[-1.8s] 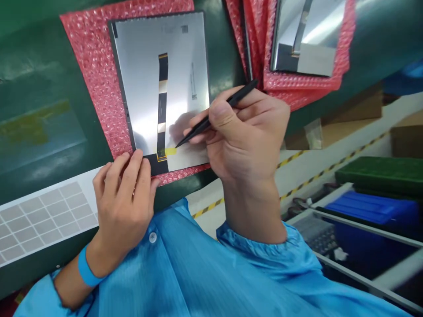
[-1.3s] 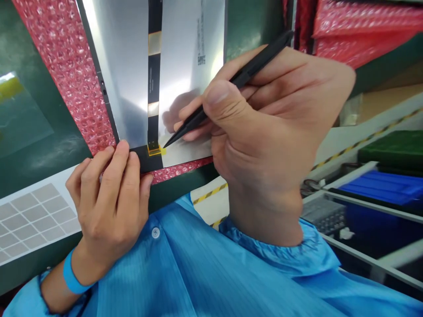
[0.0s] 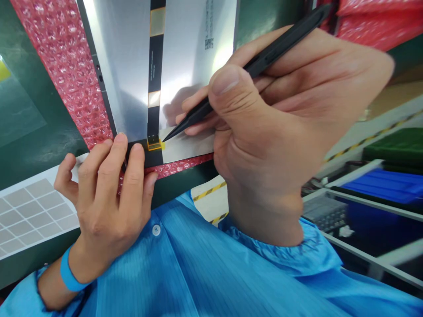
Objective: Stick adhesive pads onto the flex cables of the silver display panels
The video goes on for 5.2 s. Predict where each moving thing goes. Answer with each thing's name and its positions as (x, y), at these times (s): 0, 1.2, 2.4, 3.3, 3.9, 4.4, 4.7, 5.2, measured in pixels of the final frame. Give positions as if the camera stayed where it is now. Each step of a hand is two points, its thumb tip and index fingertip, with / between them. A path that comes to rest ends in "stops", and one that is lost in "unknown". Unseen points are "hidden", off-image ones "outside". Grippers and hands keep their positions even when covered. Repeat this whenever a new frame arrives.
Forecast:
black tweezers: (245, 74) (250, 72) (121, 147) (54, 160) (185, 81) (178, 72) (180, 72) (188, 72)
small yellow tape strip: (156, 146) (160, 143) (105, 188) hidden hidden hidden hidden hidden
grey adhesive pad: hidden hidden (85, 183) (85, 186) (158, 151) (153, 151) (154, 151) (159, 151)
left hand: (149, 178)/(146, 149) (150, 179)/(156, 145) (80, 214)/(53, 187) (85, 212)/(70, 180) (129, 172)/(126, 148) (135, 174)/(131, 142) (136, 175)/(131, 144) (133, 174)/(138, 151)
right hand: (204, 69)/(207, 84) (206, 71)/(207, 79) (82, 137)/(108, 141) (21, 167)/(63, 161) (148, 61)/(172, 89) (137, 69)/(159, 82) (140, 74)/(158, 84) (159, 74)/(157, 80)

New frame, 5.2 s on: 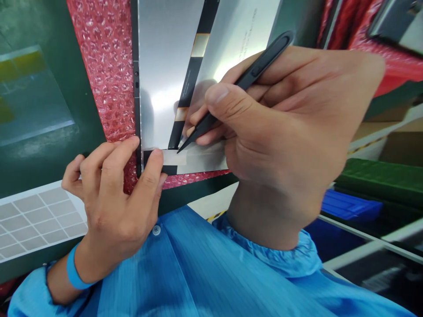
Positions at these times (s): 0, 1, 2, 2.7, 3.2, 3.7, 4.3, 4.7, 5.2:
black tweezers: (235, 92) (275, 89) (241, 115) (239, 69) outside hidden hidden (339, 4) hidden
silver display panel on red bubble wrap: (198, 66) (198, 66) (190, 96) hidden hidden hidden hidden outside outside
grey adhesive pad: (174, 158) (164, 155) (178, 158) hidden hidden hidden hidden hidden hidden
left hand: (152, 179)/(160, 156) (177, 188)/(180, 157) (217, 110)/(178, 130) unknown
right hand: (201, 88)/(203, 95) (246, 77)/(260, 85) (277, 65)/(273, 85) unknown

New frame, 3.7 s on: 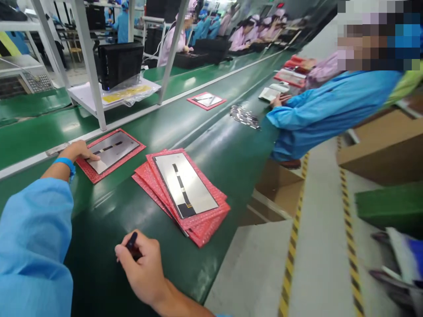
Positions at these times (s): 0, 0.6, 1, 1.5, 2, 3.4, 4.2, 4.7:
black tweezers: (130, 245) (152, 227) (185, 221) outside (58, 310) (91, 306) outside outside
silver display panel on red bubble wrap: (114, 175) (113, 157) (123, 267) (142, 282) stops
small yellow tape strip: hidden hidden hidden hidden (60, 313) outside outside outside
right hand: (117, 246)/(122, 256) (147, 219)/(146, 225) (192, 204)/(186, 212) outside/(131, 307) outside/(61, 297) (71, 314)/(95, 291) outside outside

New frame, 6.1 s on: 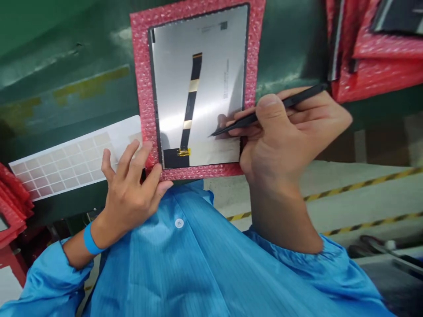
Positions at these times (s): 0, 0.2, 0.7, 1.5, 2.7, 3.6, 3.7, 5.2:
black tweezers: (266, 111) (235, 113) (139, 110) (128, 118) (223, 115) (248, 116) (247, 115) hidden
silver display panel on red bubble wrap: (198, 88) (198, 88) (198, 88) (198, 88) (198, 88) (198, 88) (198, 88) outside
grey adhesive pad: (135, 139) (135, 139) (135, 139) (127, 151) (187, 157) (183, 160) (180, 157) (89, 179)
left hand: (162, 178)/(159, 164) (135, 174)/(127, 149) (133, 169)/(123, 142) (135, 169)/(123, 136) (172, 171)/(173, 151) (184, 172)/(182, 153) (189, 174)/(187, 149) (28, 159)/(6, 166)
right hand: (260, 95)/(268, 108) (221, 97)/(230, 107) (118, 110)/(137, 114) (109, 113)/(127, 120) (206, 111)/(213, 116) (238, 97)/(245, 110) (238, 96)/(245, 109) unknown

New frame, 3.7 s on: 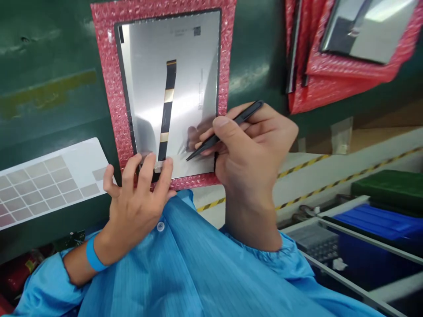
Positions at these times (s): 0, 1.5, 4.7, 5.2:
black tweezers: (225, 130) hidden outside hidden
silver display panel on red bubble wrap: (172, 97) outside hidden hidden
grey adhesive pad: (163, 165) (61, 206) hidden hidden
left hand: (172, 187)/(168, 162) outside outside unknown

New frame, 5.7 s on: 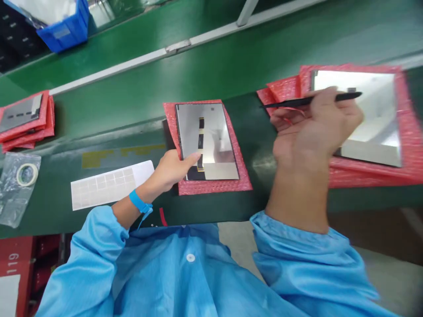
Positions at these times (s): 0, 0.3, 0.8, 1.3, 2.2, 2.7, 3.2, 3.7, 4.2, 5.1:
black tweezers: (311, 100) (191, 124) (164, 134) (166, 133) (233, 145) (241, 143) (242, 143) (248, 142) (212, 150) (167, 161)
small yellow tape strip: hidden hidden (152, 153) (153, 153) (209, 169) (212, 170) (212, 171) (209, 172) stops
left hand: (202, 155)/(201, 164) (151, 159)/(154, 153) (151, 161)/(148, 148) (152, 161)/(149, 148) (198, 181)/(201, 168) (199, 183)/(204, 170) (199, 184)/(204, 170) (202, 188)/(213, 173) (163, 189)/(158, 172) (162, 189)/(156, 170)
right hand: (325, 86)/(309, 99) (181, 118)/(185, 124) (156, 129)/(163, 134) (157, 131)/(162, 134) (221, 137)/(232, 142) (226, 139)/(234, 141) (228, 142)/(235, 142) (238, 137)/(246, 140) (204, 144)/(214, 146) (156, 159)/(168, 159)

